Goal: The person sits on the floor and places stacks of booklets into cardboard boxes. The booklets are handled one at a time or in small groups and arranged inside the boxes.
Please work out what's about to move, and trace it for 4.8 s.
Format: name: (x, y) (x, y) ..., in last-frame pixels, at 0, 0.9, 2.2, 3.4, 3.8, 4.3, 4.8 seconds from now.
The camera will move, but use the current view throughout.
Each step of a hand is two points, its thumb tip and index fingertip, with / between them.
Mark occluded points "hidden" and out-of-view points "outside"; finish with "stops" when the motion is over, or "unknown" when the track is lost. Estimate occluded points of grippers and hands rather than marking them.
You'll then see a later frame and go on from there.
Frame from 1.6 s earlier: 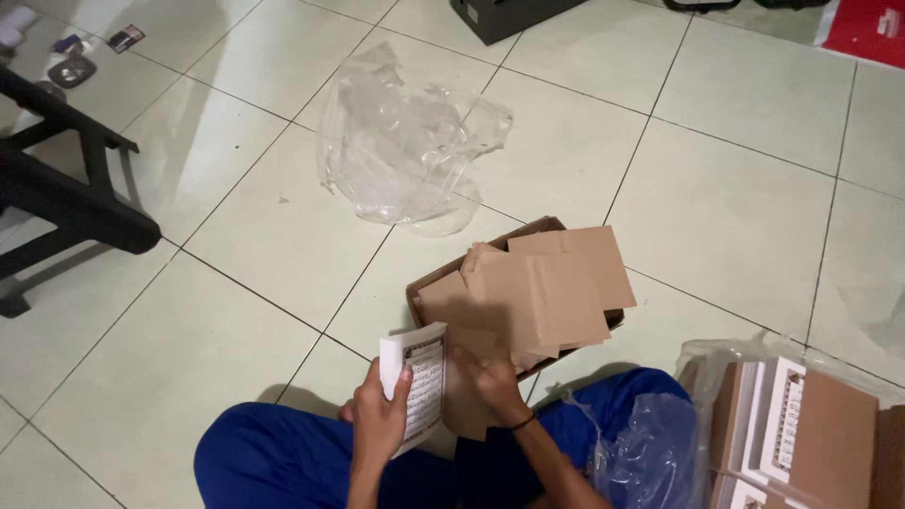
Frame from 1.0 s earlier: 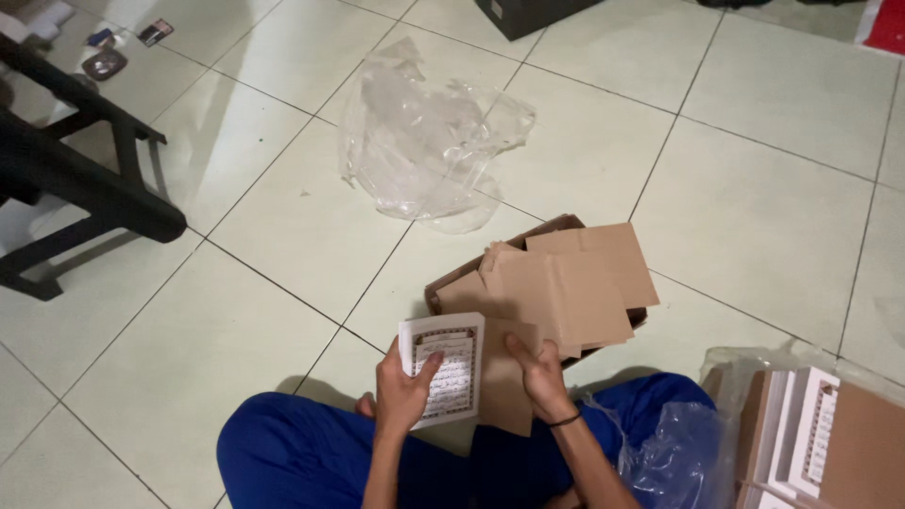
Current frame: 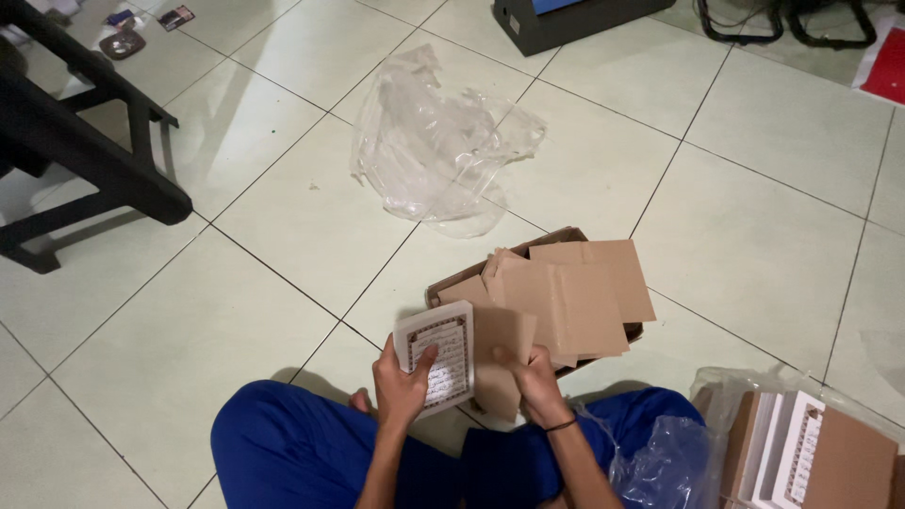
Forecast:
white booklet with ornate border: (437, 359) (439, 362) (424, 353) (440, 357) (453, 362) (460, 373) (458, 373)
brown paper wrapper: (502, 361) (509, 357) (494, 315) (506, 312) (519, 316) (519, 313) (519, 305)
left hand: (434, 353)/(424, 342) (438, 351)/(425, 358) (409, 346)/(398, 336) (429, 361)/(412, 347) (442, 367)/(427, 352) (446, 381)/(432, 367) (443, 395)/(435, 388)
right hand: (499, 355)/(500, 362) (505, 346)/(499, 350) (490, 354)/(509, 388) (505, 342)/(512, 338) (518, 342)/(522, 343) (523, 348)/(515, 336) (529, 341)/(489, 375)

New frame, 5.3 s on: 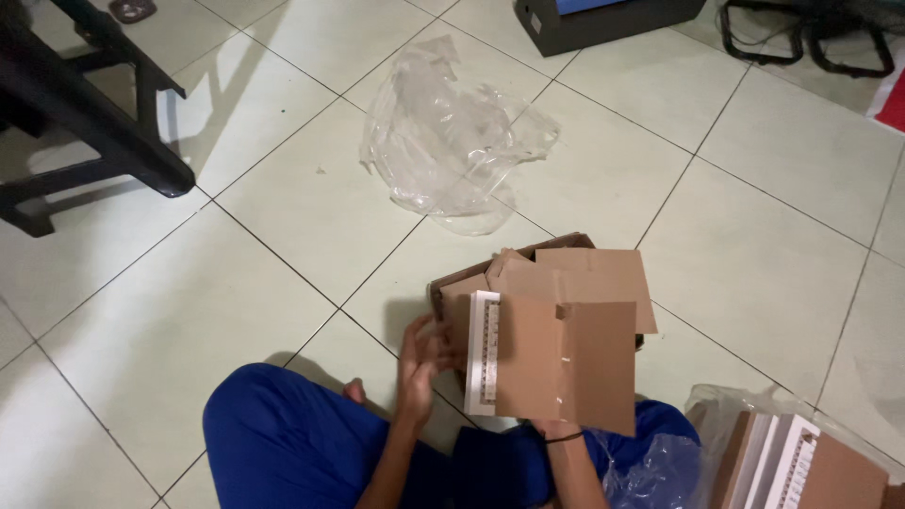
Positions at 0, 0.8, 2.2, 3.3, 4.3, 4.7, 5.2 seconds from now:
white booklet with ornate border: (502, 355) (437, 333) (447, 361) (435, 358) (429, 354) (419, 351) (417, 349)
brown paper wrapper: (566, 361) (504, 324) (518, 343) (512, 323) (511, 321) (517, 322) (546, 308)
left hand: (441, 351)/(439, 325) (442, 354)/(438, 360) (440, 351)/(425, 349) (425, 346)/(410, 343) (411, 344)/(399, 348) (402, 342)/(391, 349) (394, 344)/(380, 347)
right hand: (571, 368)/(549, 342) (456, 388)/(485, 353) (515, 363)/(540, 385) (505, 359)/(521, 389) (506, 357)/(512, 376) (503, 364)/(502, 360) (531, 344)/(528, 346)

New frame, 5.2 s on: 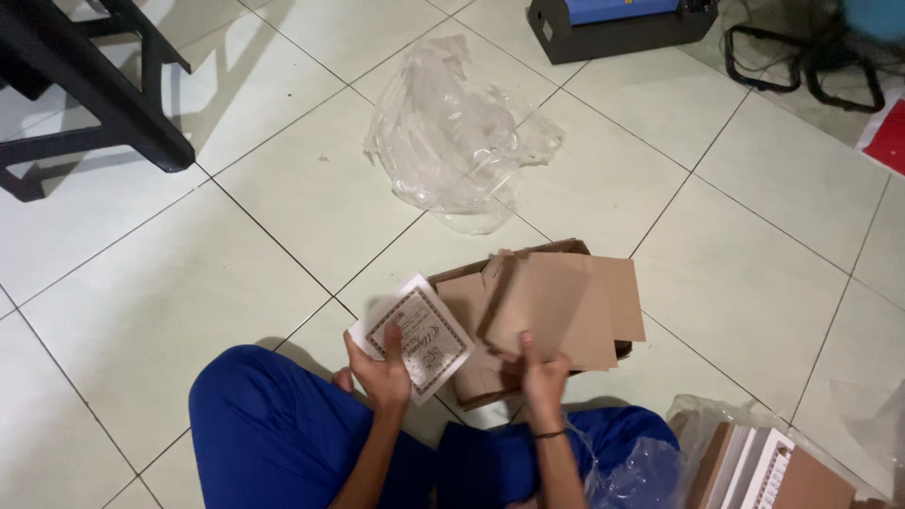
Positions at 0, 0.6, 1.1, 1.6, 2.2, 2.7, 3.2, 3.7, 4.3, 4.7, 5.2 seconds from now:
white booklet with ornate border: (414, 338) (416, 330) (547, 447) outside outside outside hidden hidden hidden hidden hidden
brown paper wrapper: (542, 308) (577, 337) stops
white booklet with ornate border: hidden hidden outside outside outside outside outside outside (464, 401) (470, 378) (473, 371)
brown paper wrapper: hidden hidden outside outside outside outside outside outside (509, 402) (501, 377) (495, 392)
left hand: (391, 332)/(375, 335) (398, 337)/(380, 330) (501, 416)/(504, 386) outside outside outside outside outside (474, 415)/(485, 393) (465, 381)/(463, 359) (475, 380)/(463, 373)
right hand: (524, 343)/(521, 344) (473, 370)/(468, 365) (611, 471)/(605, 452) outside outside outside outside outside (529, 415)/(523, 414) (522, 375)/(535, 350) (464, 429)/(517, 370)

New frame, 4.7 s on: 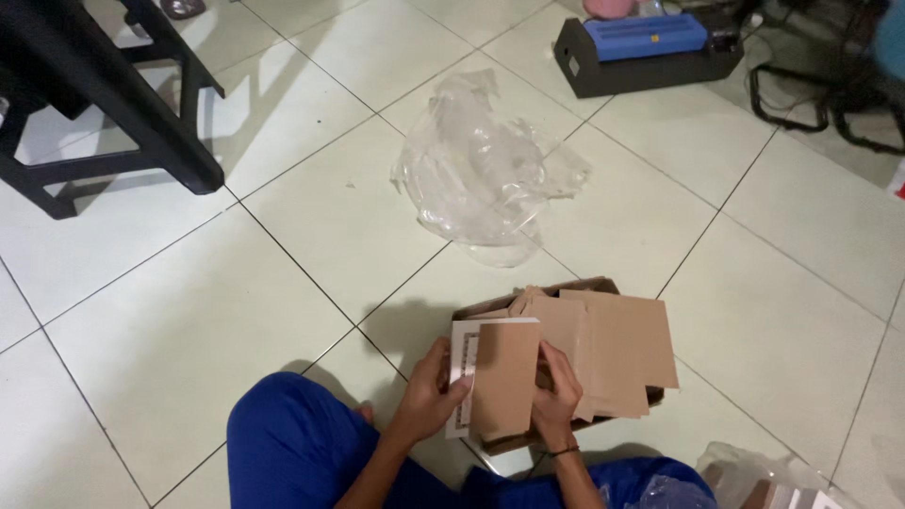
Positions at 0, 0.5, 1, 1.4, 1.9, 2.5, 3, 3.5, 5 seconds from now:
white booklet with ornate border: (474, 378) (478, 370) (483, 381) (482, 382) (485, 387) (485, 390) (456, 376) (453, 386) (499, 384)
brown paper wrapper: (505, 378) (498, 392) (527, 386) (536, 387) (542, 384) (537, 389) (497, 368) (480, 379) (517, 400)
left hand: (469, 379)/(468, 358) (479, 379)/(467, 372) (476, 374)/(472, 364) (468, 368)/(461, 365) (483, 384)/(460, 376) (483, 383)/(462, 375) (446, 363)/(428, 361) (439, 364)/(432, 361) (498, 410)/(498, 385)
right hand: (525, 376)/(539, 353) (467, 428)/(521, 372) (527, 401)/(529, 392) (534, 379)/(545, 404) (529, 376)/(533, 375) (546, 370)/(543, 367) (562, 379)/(523, 363) (500, 404)/(502, 375) (498, 402)/(507, 378)

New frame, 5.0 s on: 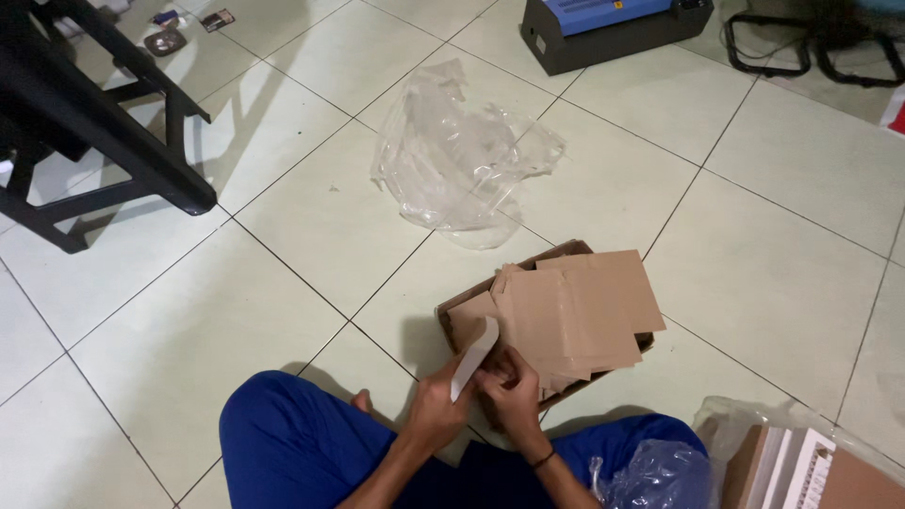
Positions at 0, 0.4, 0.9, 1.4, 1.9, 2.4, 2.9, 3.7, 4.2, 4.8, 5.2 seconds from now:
white booklet with ornate border: (474, 361) (464, 361) (446, 376) (446, 377) (440, 376) (444, 372) (445, 371) (438, 372) (430, 364) (435, 366) (434, 371)
left hand: (473, 384)/(474, 362) (461, 382)/(458, 361) (444, 359)/(436, 349) (443, 359)/(435, 348) (436, 355)/(427, 346) (441, 356)/(428, 352) (439, 356)/(430, 342) (432, 354)/(426, 343) (422, 350)/(413, 339) (428, 352)/(422, 337) (424, 354)/(420, 341)
right hand: (478, 379)/(487, 356) (510, 354)/(506, 365) (516, 352)/(505, 364) (515, 353)/(507, 355) (506, 352)/(498, 353) (502, 356)/(496, 359) (501, 351)/(496, 361) (507, 356)/(505, 354) (501, 369)/(495, 365) (497, 368)/(496, 355) (505, 376)/(500, 356)

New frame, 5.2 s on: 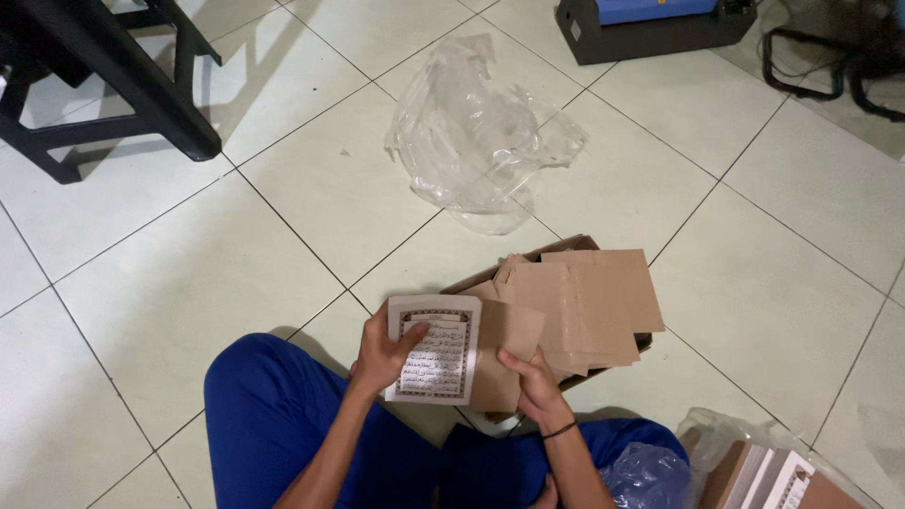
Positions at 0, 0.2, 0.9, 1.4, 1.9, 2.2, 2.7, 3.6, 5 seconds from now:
white booklet with ornate border: (433, 349) (428, 344) (425, 333) (429, 333) (445, 333) (441, 339) (440, 337) (445, 342) (442, 345)
brown paper wrapper: (506, 353) (501, 350) (492, 307) (495, 305) (501, 292) (492, 300) (494, 302) (493, 310) (490, 303)
left hand: (426, 331)/(422, 317) (421, 327)/(416, 317) (410, 315)/(399, 304) (411, 317)/(401, 313) (435, 335)/(413, 323) (441, 337)/(406, 328) (441, 336)/(412, 328) (446, 339)/(416, 325) (439, 339)/(410, 326)
right hand: (501, 362)/(498, 342) (508, 354)/(498, 350) (482, 352)/(488, 336) (487, 349)/(499, 367) (498, 338)/(514, 369) (487, 343)/(503, 366) (489, 338)/(493, 348) (498, 342)/(500, 349) (492, 341)/(500, 361)

